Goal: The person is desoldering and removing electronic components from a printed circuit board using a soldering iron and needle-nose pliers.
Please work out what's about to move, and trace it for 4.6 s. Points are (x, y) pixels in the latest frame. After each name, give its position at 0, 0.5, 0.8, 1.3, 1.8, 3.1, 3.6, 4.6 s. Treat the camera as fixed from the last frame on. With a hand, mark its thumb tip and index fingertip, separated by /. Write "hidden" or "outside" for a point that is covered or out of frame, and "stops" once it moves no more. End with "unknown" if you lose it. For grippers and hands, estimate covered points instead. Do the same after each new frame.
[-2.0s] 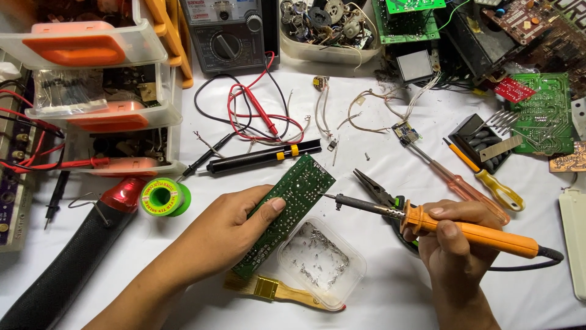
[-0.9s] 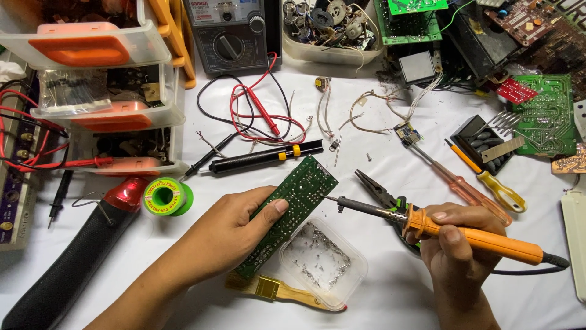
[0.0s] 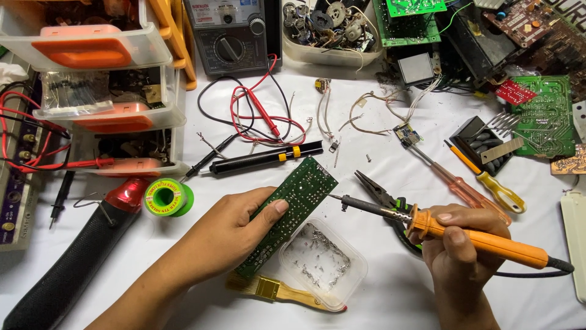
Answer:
long green circuit board: (287, 217) (284, 237) (281, 254) (280, 251) stops
orange soldering iron: (445, 232) (464, 247) (452, 284) (441, 293) (435, 295) (438, 289) stops
left hand: (285, 202)/(265, 226) (286, 221)/(285, 235) (287, 240)/(292, 240) stops
right hand: (450, 229)/(444, 224) (474, 247)/(464, 241) (462, 283)/(454, 277) (450, 294)/(442, 284) (446, 297)/(437, 286) (446, 286)/(439, 280) stops

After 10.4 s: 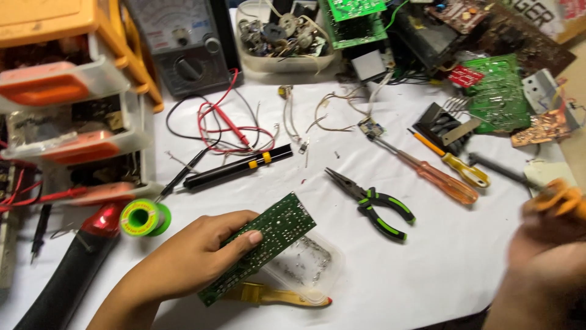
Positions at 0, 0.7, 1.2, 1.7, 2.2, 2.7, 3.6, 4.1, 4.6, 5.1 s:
long green circuit board: (259, 248) (257, 246) (253, 241) (246, 223) (240, 217) (246, 217) (251, 221) (253, 223) (250, 227) (244, 219)
orange soldering iron: (555, 199) (581, 104) (537, 117) (531, 121) stops
green and black needle-nose pliers: (368, 199) (368, 199) (368, 199) (368, 199) (372, 201) (364, 210) (344, 219) (345, 222) (351, 225) (363, 258)
left hand: (260, 234)/(269, 242) (257, 232)/(271, 237) (252, 226)/(263, 236) (245, 209)/(260, 213) (250, 236)/(250, 195) (251, 233)/(263, 203) (261, 241)/(268, 206) (257, 240)/(272, 217) (247, 235)/(282, 216) (240, 230)/(266, 205)
right hand: outside/(567, 205) outside (540, 105)/(543, 113) (449, 189)/(461, 187) (375, 214)/(381, 209) (371, 226)/(371, 224) (350, 235)/(360, 234) (352, 237)/(361, 237) (360, 240)/(368, 241) (375, 274)/(390, 275)

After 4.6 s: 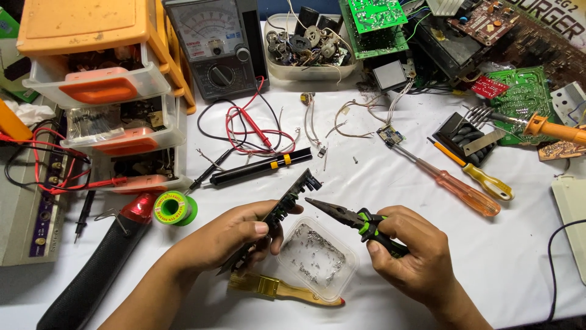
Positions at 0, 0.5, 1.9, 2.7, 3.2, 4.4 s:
long green circuit board: (270, 220) (264, 214) (277, 227) (278, 226) (277, 243) (260, 209)
green and black needle-nose pliers: (366, 225) (377, 259) (368, 235) (370, 238) (382, 245) (406, 227)
left hand: (267, 227)/(300, 213) (260, 223)/(285, 202) (278, 247)/(297, 220) (279, 248)/(298, 217) (276, 261)/(300, 230) (262, 228)/(275, 187)
right hand: (374, 240)/(383, 241) (389, 275)/(404, 276) (379, 251)/(385, 253) (375, 251)/(391, 259) (387, 264)/(403, 258) (408, 246)/(419, 245)

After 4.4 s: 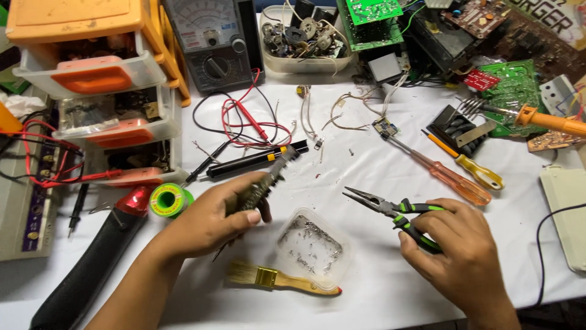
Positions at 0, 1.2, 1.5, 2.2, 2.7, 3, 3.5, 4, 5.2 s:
long green circuit board: (257, 198) (259, 184) (260, 184) (263, 181) (293, 173) (314, 166) (319, 161) (314, 171) (321, 168)
left hand: (260, 217)/(271, 177) (260, 208)/(259, 157) (260, 207)/(259, 156) (260, 208)/(261, 155) (282, 195)/(291, 153) (295, 187)/(314, 127) (288, 179)/(272, 118) (286, 189)/(272, 140) (283, 189)/(276, 151)
right hand: (402, 233)/(413, 232) (340, 181)/(343, 183) (345, 180)/(345, 183) (341, 236)/(340, 233) (383, 231)/(391, 190) (359, 198)/(374, 141) (351, 185)/(354, 145) (343, 196)/(346, 157) (353, 186)/(353, 145)

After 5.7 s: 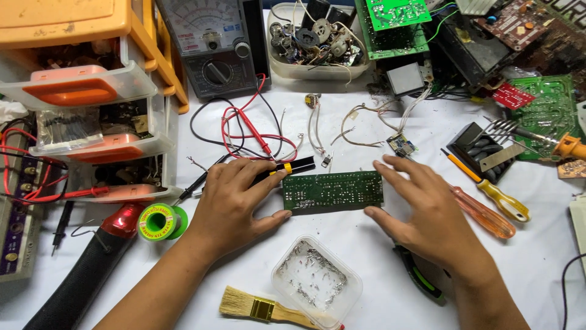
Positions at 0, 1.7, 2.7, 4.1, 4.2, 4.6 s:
orange soldering iron: (575, 148) outside (420, 251) (409, 256) (408, 255) (405, 257)
right hand: (372, 212)/(378, 165) outside (428, 254)/(422, 241) (422, 259)/(416, 249) (419, 260)/(412, 248) (414, 259)/(407, 246)

